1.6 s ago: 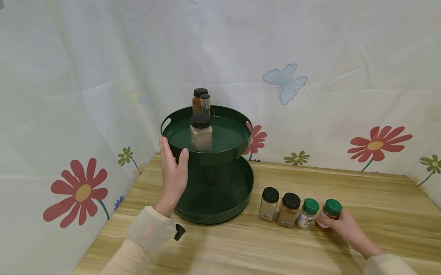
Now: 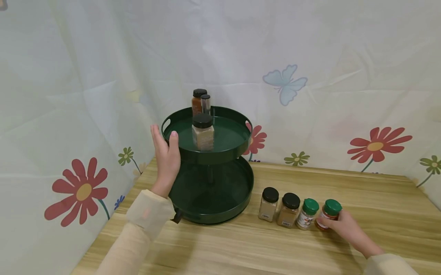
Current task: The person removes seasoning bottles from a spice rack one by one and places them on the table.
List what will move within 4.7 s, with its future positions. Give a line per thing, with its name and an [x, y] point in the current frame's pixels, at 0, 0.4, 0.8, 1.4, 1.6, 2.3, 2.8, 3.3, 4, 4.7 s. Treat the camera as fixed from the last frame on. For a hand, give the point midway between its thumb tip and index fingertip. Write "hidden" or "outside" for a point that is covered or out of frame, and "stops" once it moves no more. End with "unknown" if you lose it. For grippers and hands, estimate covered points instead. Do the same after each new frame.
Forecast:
tall black-capped bottle of beige seasoning: [203, 133] [203, 133] [203, 133] [209, 133] [211, 133] [214, 133] stops
left hand: [170, 127] [169, 126] [173, 128] [178, 133] stops
right hand: [321, 212] [320, 212] [320, 213] [321, 213] [321, 213] [321, 213] [321, 212] [321, 213] [325, 203] [323, 186]

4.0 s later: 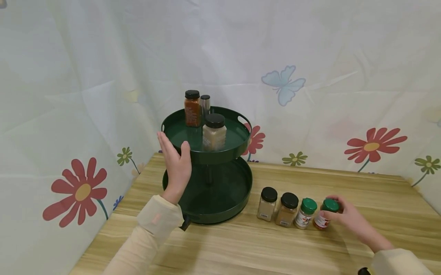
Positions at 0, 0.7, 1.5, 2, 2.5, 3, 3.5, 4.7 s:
right hand: [323, 203] [321, 186] [304, 173] [293, 168] [283, 163] [275, 159] [268, 153] [247, 142]

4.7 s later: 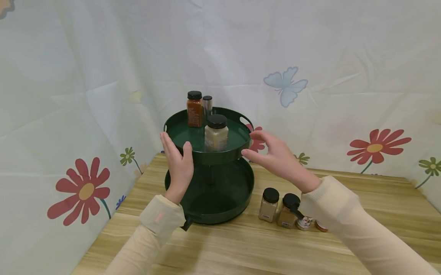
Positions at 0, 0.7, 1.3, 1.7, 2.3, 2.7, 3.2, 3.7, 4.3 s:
tall black-capped bottle of beige seasoning: [216, 134] [216, 134] [216, 134] [216, 134] [216, 134] [216, 134] [217, 134] [218, 133] [224, 129]
right hand: [249, 143] [239, 139] [228, 135] [222, 137] [219, 136] [219, 138] [219, 140] [222, 138] [225, 131]

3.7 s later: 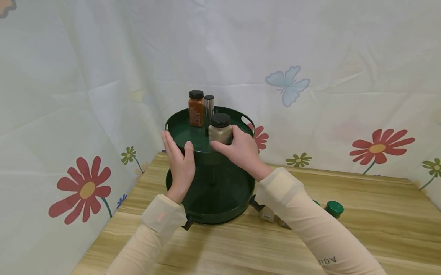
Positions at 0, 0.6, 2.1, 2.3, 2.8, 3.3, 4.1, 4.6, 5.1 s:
tall black-capped bottle of beige seasoning: [220, 132] [225, 129] [240, 124] [240, 125] [244, 128] [249, 134] [256, 153] [259, 166] [258, 180]
right hand: [223, 138] [227, 130] [241, 121] [241, 122] [245, 125] [250, 132] [255, 151] [258, 163] [256, 179]

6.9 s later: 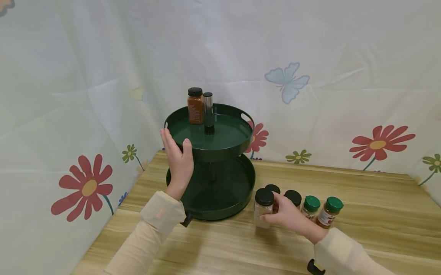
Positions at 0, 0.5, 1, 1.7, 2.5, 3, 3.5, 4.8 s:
tall black-capped bottle of beige seasoning: [263, 209] [265, 215] [266, 219] [266, 222] [269, 223] stops
right hand: [263, 206] [264, 211] [264, 214] stops

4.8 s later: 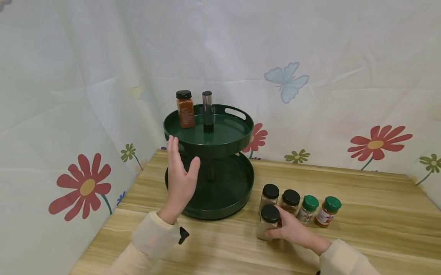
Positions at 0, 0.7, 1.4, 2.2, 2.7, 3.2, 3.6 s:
left hand: [190, 146] [169, 127] [174, 128] [184, 137] [175, 135] [158, 122] [170, 123]

